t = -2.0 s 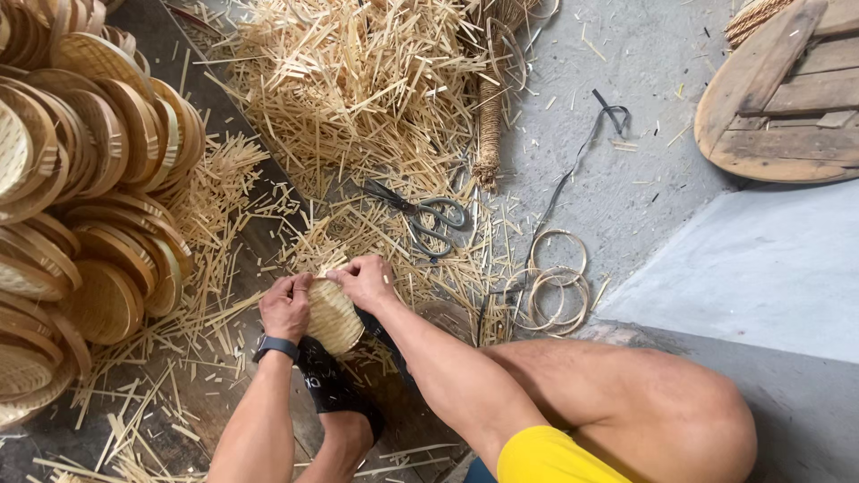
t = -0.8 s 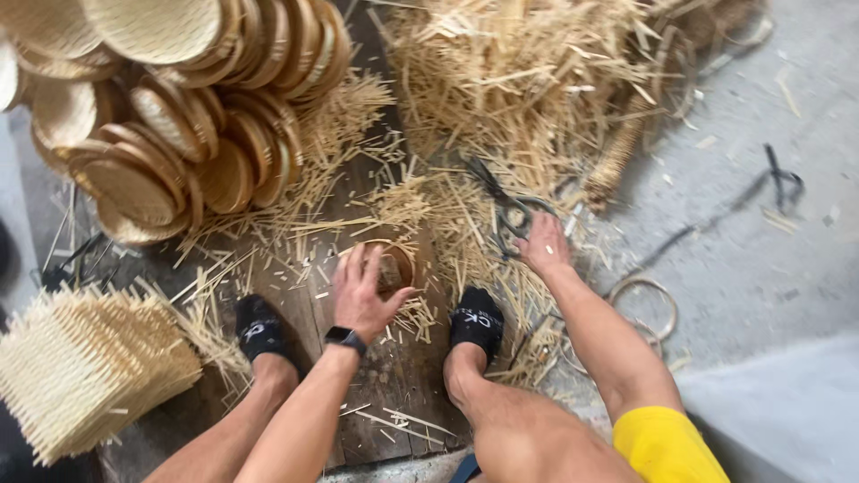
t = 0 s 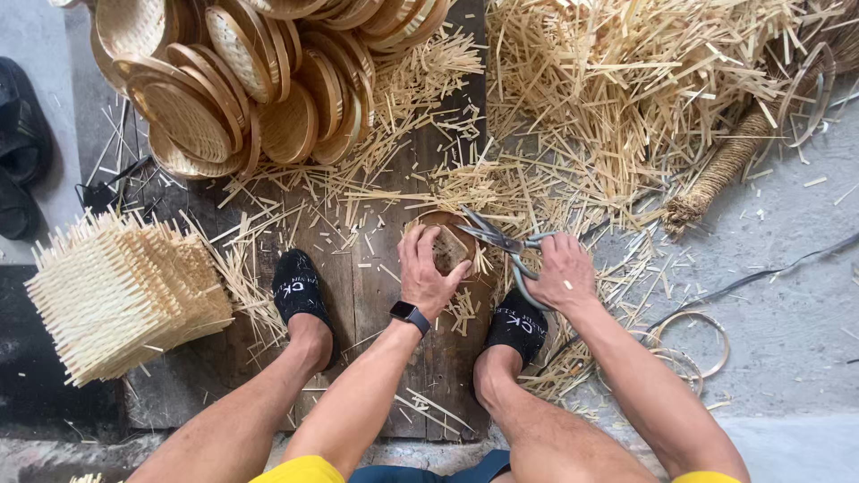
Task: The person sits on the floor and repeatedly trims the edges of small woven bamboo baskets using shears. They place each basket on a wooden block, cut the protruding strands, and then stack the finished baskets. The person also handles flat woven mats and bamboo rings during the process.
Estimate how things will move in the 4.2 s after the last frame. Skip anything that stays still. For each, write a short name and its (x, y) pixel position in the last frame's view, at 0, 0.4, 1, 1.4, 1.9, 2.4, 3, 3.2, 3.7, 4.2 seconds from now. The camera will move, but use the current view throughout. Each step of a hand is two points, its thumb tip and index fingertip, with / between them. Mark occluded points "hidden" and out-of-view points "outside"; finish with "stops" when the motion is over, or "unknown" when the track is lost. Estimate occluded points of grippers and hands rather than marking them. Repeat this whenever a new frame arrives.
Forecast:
large metal shears: (514, 250) (516, 236) (512, 235) (525, 236) (518, 238) (505, 236) (516, 236) (509, 233) (504, 230) (504, 228)
left hand: (466, 266)/(434, 227) (456, 266)/(442, 227) (458, 262)/(441, 222) (454, 262)/(440, 221) (442, 275)/(458, 238) (428, 271)/(462, 249) (452, 268)/(436, 219) (454, 261)/(430, 220) (440, 266)/(453, 224) (437, 267)/(465, 238)
right hand: (519, 270)/(545, 251) (534, 246)/(548, 234) (534, 244)/(548, 233) (536, 254)/(562, 233) (529, 250)/(551, 234) (526, 248)/(540, 229) (537, 241)/(552, 235) (526, 252)/(553, 231) (527, 251)/(545, 229) (528, 243)/(546, 228)

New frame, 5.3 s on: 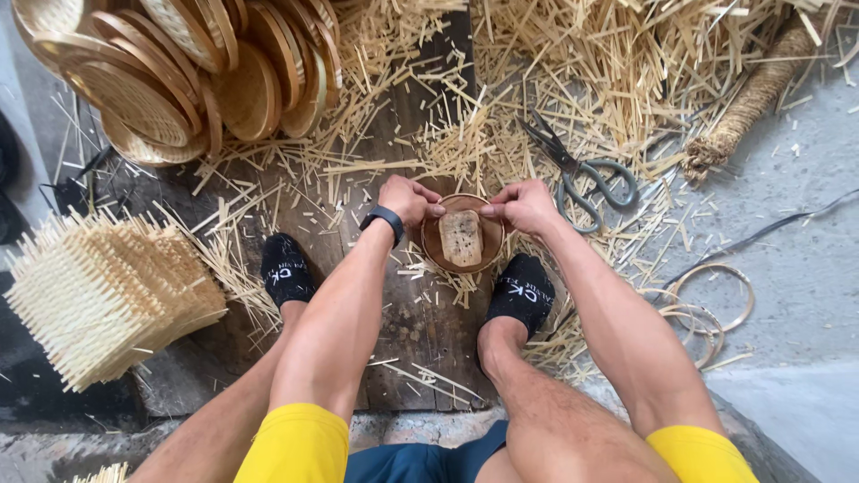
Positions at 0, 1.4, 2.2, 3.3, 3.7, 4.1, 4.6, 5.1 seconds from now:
round wooden block with handle: (462, 235) (479, 240) (526, 218) (441, 206) (444, 200) (444, 199) (444, 201) hidden
small woven bamboo basket: (462, 235) (461, 218) (387, 129) hidden hidden hidden hidden hidden
square woven bamboo mat: (74, 302) (74, 302) (74, 302) (74, 302) (74, 302) (66, 290) (28, 257) (389, 197)
left hand: (442, 212)/(435, 200) (455, 237)/(446, 221) (337, 52)/(365, 91) (249, 239)/(184, 157) (141, 340)/(91, 262) (115, 338)/(72, 278) (3, 307)/(16, 289) (378, 257)/(394, 242)
right hand: (481, 209)/(489, 206) (475, 241)/(480, 238) (562, 225)/(525, 203) (463, 214)/(459, 205) (480, 222)/(479, 226) (481, 220)/(480, 224) (484, 222)/(482, 227) (508, 224)/(478, 209)

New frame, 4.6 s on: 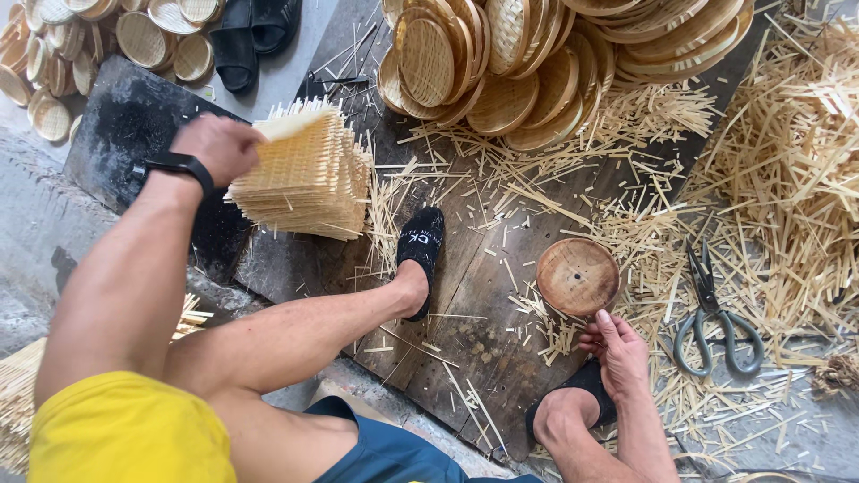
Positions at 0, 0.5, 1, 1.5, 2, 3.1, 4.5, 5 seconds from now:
square woven bamboo mat: (289, 126) (590, 248) (584, 285) (576, 292) (583, 296) (583, 296) (583, 296) (573, 281)
thin bamboo ring: outside outside outside outside outside (694, 456) (610, 287) (571, 285)
left hand: (248, 147)/(260, 141) (538, 286)/(561, 283) (545, 273)/(538, 262) (518, 275)/(512, 264) (499, 241)/(486, 222) (739, 293)/(688, 369) (583, 223)/(581, 235) (544, 261)/(541, 249)
right hand: (604, 316)/(596, 319) (662, 330)/(630, 302) (603, 305)/(614, 296) (592, 305)/(606, 300) outside (697, 375)/(713, 372) (665, 308)/(661, 301) (613, 299)/(620, 293)

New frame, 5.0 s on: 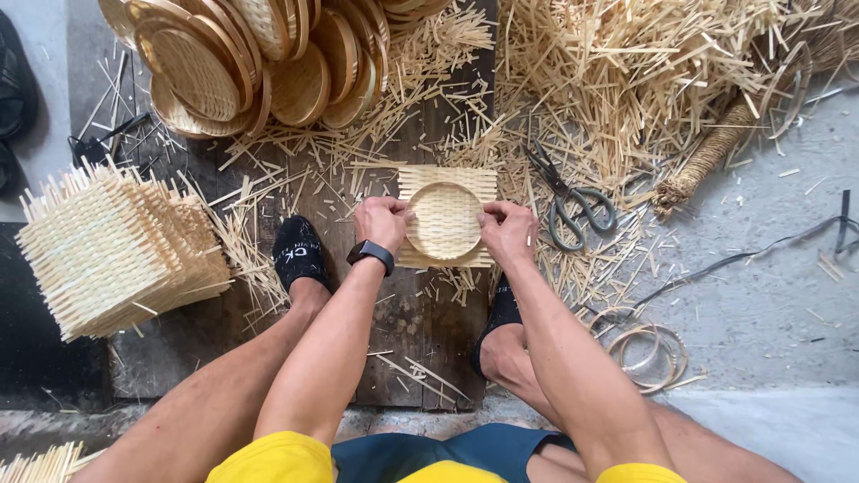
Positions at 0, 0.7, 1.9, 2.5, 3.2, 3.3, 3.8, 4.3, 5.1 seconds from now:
square woven bamboo mat: (446, 216) (435, 226) (429, 218) (426, 227) (419, 230) (418, 232) (432, 240) (437, 233) (451, 216)
thin bamboo ring: (444, 220) (437, 234) (427, 236) (423, 237) (417, 236) (416, 237) (434, 243) (437, 236) hidden
left hand: (413, 211)/(405, 202) (406, 222)/(398, 215) (412, 202)/(405, 187) (428, 195)/(426, 187) (428, 193)/(423, 197) (427, 190)/(421, 191) (440, 187)/(431, 188) (447, 204)/(437, 196) (459, 232)/(466, 188)
right hand: (484, 215)/(488, 207) (478, 223)/(472, 221) (409, 247)/(421, 245) (398, 265)/(405, 282) (401, 265)/(403, 273) (400, 267)/(404, 276) (452, 202)/(464, 219) (508, 183)/(526, 200) (569, 237)/(584, 212)

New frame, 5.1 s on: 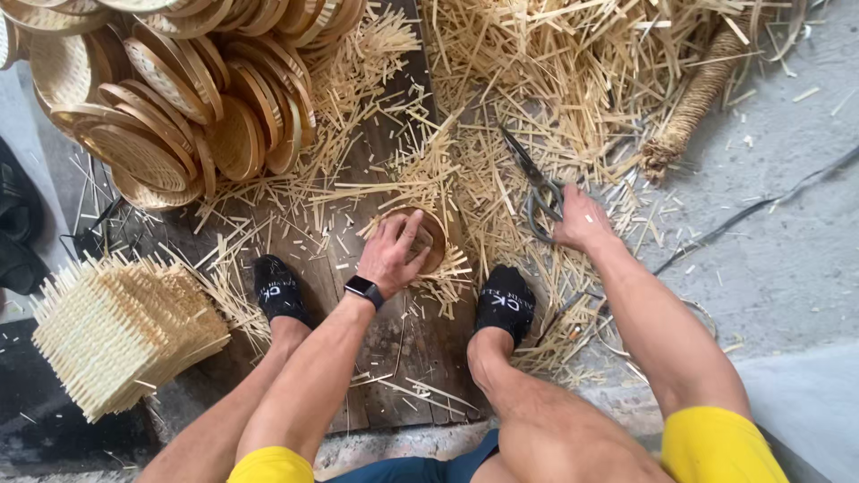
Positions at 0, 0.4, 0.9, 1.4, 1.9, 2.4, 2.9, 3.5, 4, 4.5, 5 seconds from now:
large metal shears: (540, 188) (542, 244) (508, 230) (514, 215) (503, 205) (493, 207) (478, 201) (492, 199) (486, 205) (476, 200) (467, 201)
round wooden block with handle: (419, 240) (409, 205) (427, 216) (427, 215) (419, 216) (423, 220) (416, 220) (414, 221) (414, 224) (420, 230) (420, 228)
square woven bamboo mat: (412, 235) (404, 202) (426, 212) (427, 211) (418, 212) (420, 216) (415, 217) (413, 218) (412, 222) (417, 226) (419, 226)
left hand: (427, 248)/(419, 203) (420, 205)/(393, 168) (455, 219)/(390, 200) (451, 226)/(400, 200) (427, 237)/(403, 196) (413, 247)/(422, 202) (434, 243)/(435, 207) (428, 247)/(404, 199) (419, 241)/(397, 204) (415, 253)/(424, 216) (432, 257)/(439, 226)
right hand: (555, 223)/(567, 191) (530, 257)/(553, 262) (534, 248)/(544, 244) (537, 218)/(549, 214) (516, 221)/(539, 200) (512, 216)/(530, 202) (499, 219)/(518, 199) (519, 204)/(533, 200) (510, 213)/(523, 199) (501, 217)/(521, 191) (494, 226)/(515, 197)

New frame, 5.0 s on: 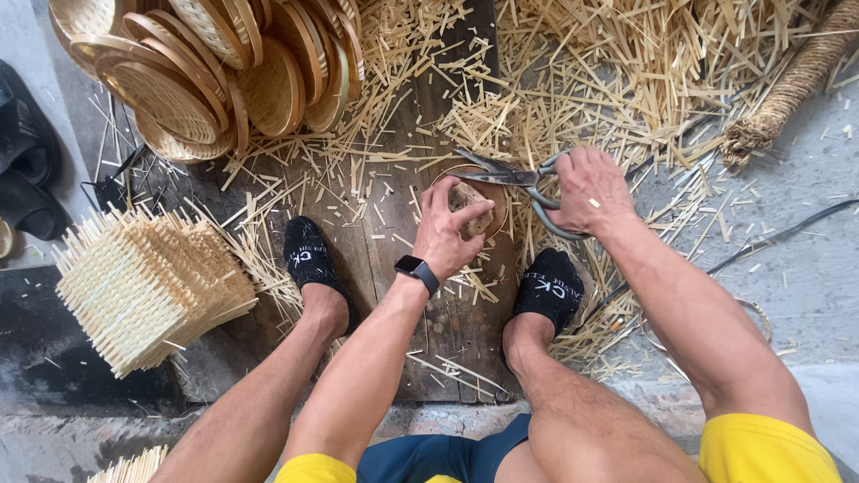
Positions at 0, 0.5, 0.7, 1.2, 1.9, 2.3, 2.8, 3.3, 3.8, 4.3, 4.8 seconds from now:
large metal shears: (529, 180) (599, 154) (606, 152) stops
round wooden block with handle: (470, 205) (465, 208) (476, 226) (481, 214) (475, 218) (497, 208) (536, 219) (511, 215) (469, 192) stops
square woven bamboo mat: (468, 203) (467, 206) (479, 216) (481, 214) (468, 213) (482, 184) (420, 146) hidden hidden hidden hidden
thin bamboo ring: hidden hidden (479, 216) (481, 214) (468, 213) (482, 184) (420, 146) hidden hidden hidden hidden
left hand: (480, 237)/(492, 204) (449, 174)/(434, 160) (469, 190)/(469, 179) (446, 190)/(450, 190) (447, 230)/(447, 215) (474, 186)/(477, 177) (395, 85)/(403, 112) (427, 93)/(434, 143) (375, 173)/(356, 154) (128, 80)/(178, 153) (146, 70)/(156, 81)
right hand: (546, 207)/(575, 177) (604, 198)/(633, 161) (508, 211)/(516, 189) (515, 218)/(511, 219) (505, 227)/(525, 199) (484, 220)/(499, 208) (561, 215)/(533, 195) (537, 219)/(513, 189) (491, 198)/(486, 187) (538, 238)/(529, 233) (548, 231)/(540, 230)

